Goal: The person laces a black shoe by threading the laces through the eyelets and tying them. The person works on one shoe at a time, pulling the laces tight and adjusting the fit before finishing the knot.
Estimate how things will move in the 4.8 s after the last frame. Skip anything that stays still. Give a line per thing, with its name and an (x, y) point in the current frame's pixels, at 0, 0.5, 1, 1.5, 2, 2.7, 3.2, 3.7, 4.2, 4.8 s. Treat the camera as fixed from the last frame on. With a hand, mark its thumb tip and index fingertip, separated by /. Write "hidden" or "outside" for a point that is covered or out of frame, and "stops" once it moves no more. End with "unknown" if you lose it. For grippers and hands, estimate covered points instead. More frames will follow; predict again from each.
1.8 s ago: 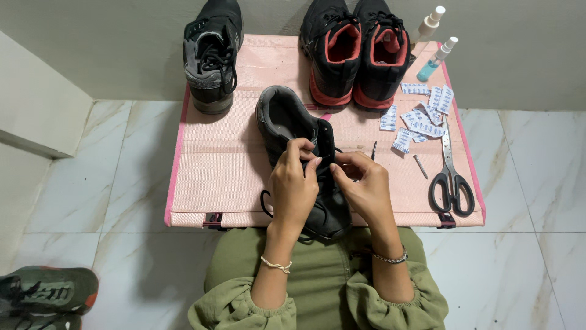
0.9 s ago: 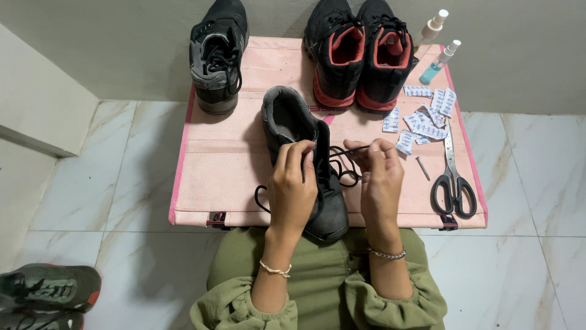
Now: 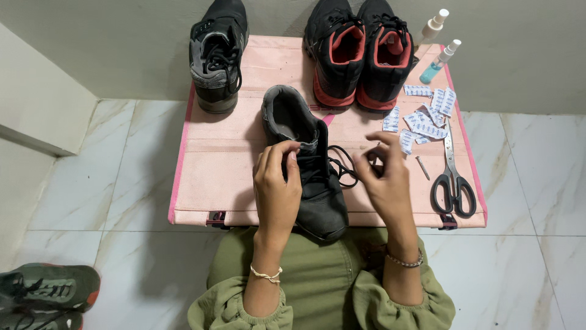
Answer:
black shoelace: (337, 166) (343, 169) (341, 169) (340, 167) (340, 167) (321, 170) (326, 157) (332, 172) (335, 172) (340, 174)
left hand: (290, 152)/(297, 145) (296, 159)/(298, 148) (312, 168)/(307, 157) (317, 167)/(320, 160) (325, 178)/(332, 164) (246, 164)/(255, 180) (247, 150)/(258, 157) (330, 174)/(329, 158) (334, 177)/(334, 176) (324, 190)/(319, 190)
right hand: (356, 155)/(371, 137) (368, 148)/(363, 161) (365, 151)/(364, 141) (341, 177)/(345, 176) (341, 181)/(342, 176) (394, 154)/(387, 146) (400, 177)/(412, 153) (331, 189)/(332, 199) (338, 171)/(328, 172) (367, 150)/(368, 144)

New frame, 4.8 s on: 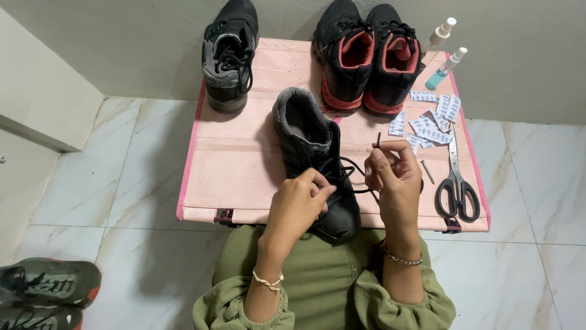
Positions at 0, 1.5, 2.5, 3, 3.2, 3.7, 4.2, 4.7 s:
black shoelace: (349, 174) (318, 173) (313, 169) (307, 168) (307, 170) (311, 171) stops
left hand: (333, 189)/(327, 190) (307, 165)/(301, 169) (308, 167)/(300, 168) (273, 155)/(276, 159) (270, 146)/(279, 153) (300, 155)/(300, 169) (311, 173)/(298, 181) (253, 144)/(266, 162)
right hand: (376, 151)/(377, 145) (324, 171)/(320, 168) (319, 169)/(314, 167) (319, 170)/(312, 164) (320, 170)/(313, 163) (323, 167)/(318, 152) (331, 162)/(328, 144) (352, 155)/(342, 143)

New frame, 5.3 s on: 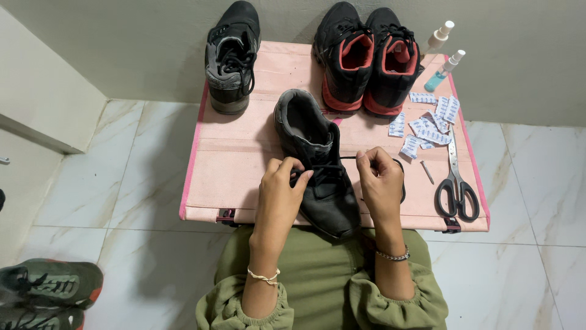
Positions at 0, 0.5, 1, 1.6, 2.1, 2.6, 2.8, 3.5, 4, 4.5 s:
black shoelace: (325, 167) (323, 167) (325, 166) (324, 165) (321, 179) (308, 173) (306, 171) (308, 181) (320, 191) (330, 174)
left hand: (310, 172)/(301, 171) (310, 169)/(299, 178) (305, 158)/(303, 172) (273, 151)/(294, 167) (333, 184)/(351, 165) (292, 159)/(311, 167) (265, 155)/(292, 155) (308, 163)/(320, 170) (317, 188)/(327, 186) (344, 202)/(343, 180)
right hand: (360, 155)/(359, 170) (357, 156)/(356, 171) (369, 150)/(365, 170) (359, 153)/(358, 168) (335, 189)/(324, 184) (326, 186)/(324, 159) (341, 174)/(331, 171) (315, 192)/(308, 161) (319, 206)/(316, 200) (366, 166)/(355, 162)

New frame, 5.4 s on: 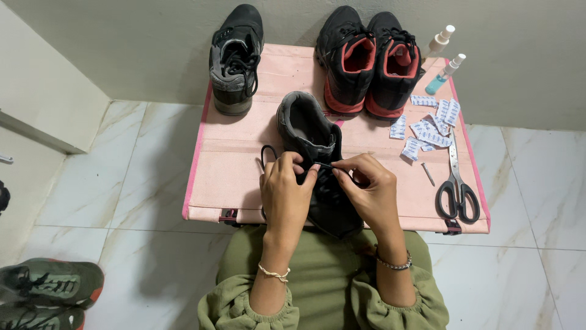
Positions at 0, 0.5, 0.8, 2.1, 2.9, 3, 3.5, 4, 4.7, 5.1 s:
black shoelace: (324, 169) (320, 171) (319, 171) (325, 168) (321, 170) (321, 170) (320, 169) (319, 169) (317, 167) (312, 166)
right hand: (334, 169)/(331, 162) (323, 174)/(321, 168) (322, 173)/(318, 167) (333, 167)/(331, 162) (328, 162)/(326, 159) (327, 162)/(325, 161) (325, 162)/(322, 159) (327, 162)/(323, 161) (324, 157)/(321, 156) (319, 159)/(316, 156)

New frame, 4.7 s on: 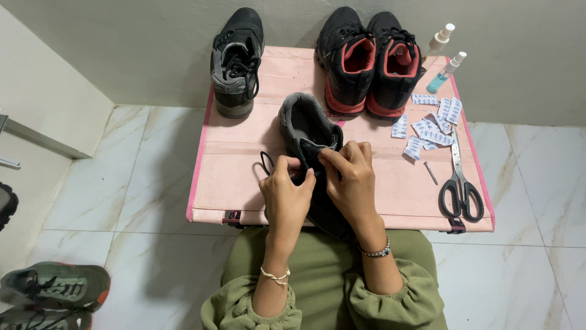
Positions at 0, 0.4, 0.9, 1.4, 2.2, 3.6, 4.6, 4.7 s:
black shoelace: (318, 168) (312, 166) (304, 167) (309, 171) (314, 169) (334, 179) (321, 165) (327, 164)
left hand: (311, 173)/(300, 166) (313, 170)/(299, 163) (285, 155)/(286, 160) (303, 169)/(289, 167) (305, 165)/(299, 167) (311, 173)/(316, 182) (299, 156)/(305, 156) (321, 155)/(320, 153)
right hand: (325, 157)/(321, 157) (320, 159)/(316, 157) (318, 164)/(312, 153) (330, 157)/(321, 145) (354, 152)/(345, 143) (392, 177)/(379, 176) (337, 162)/(333, 159) (340, 152)/(346, 142)

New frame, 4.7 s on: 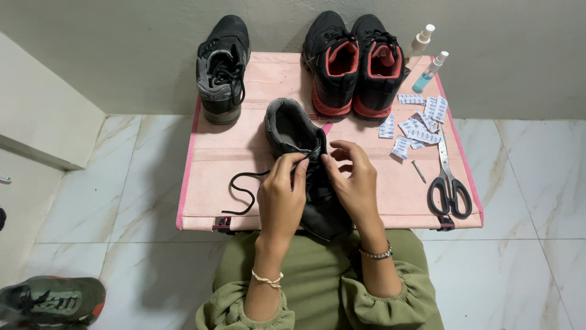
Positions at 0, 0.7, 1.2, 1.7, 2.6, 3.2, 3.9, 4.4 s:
black shoelace: (311, 168) (320, 166) (322, 164) (325, 159) (314, 166) (312, 164) stops
left hand: (305, 159)/(304, 156) (321, 156)/(320, 160) (322, 156)/(321, 158) (308, 151)/(311, 142) (275, 174)/(272, 160) (274, 165)/(277, 165) (267, 158)/(269, 173) (274, 157)/(276, 177)
right hand: (325, 155)/(331, 144) (332, 153)/(330, 148) (329, 155)/(328, 149) (362, 144)/(356, 146) (346, 161)/(347, 139) (356, 151)/(350, 143) (348, 153)/(346, 156) (343, 152)/(338, 167)

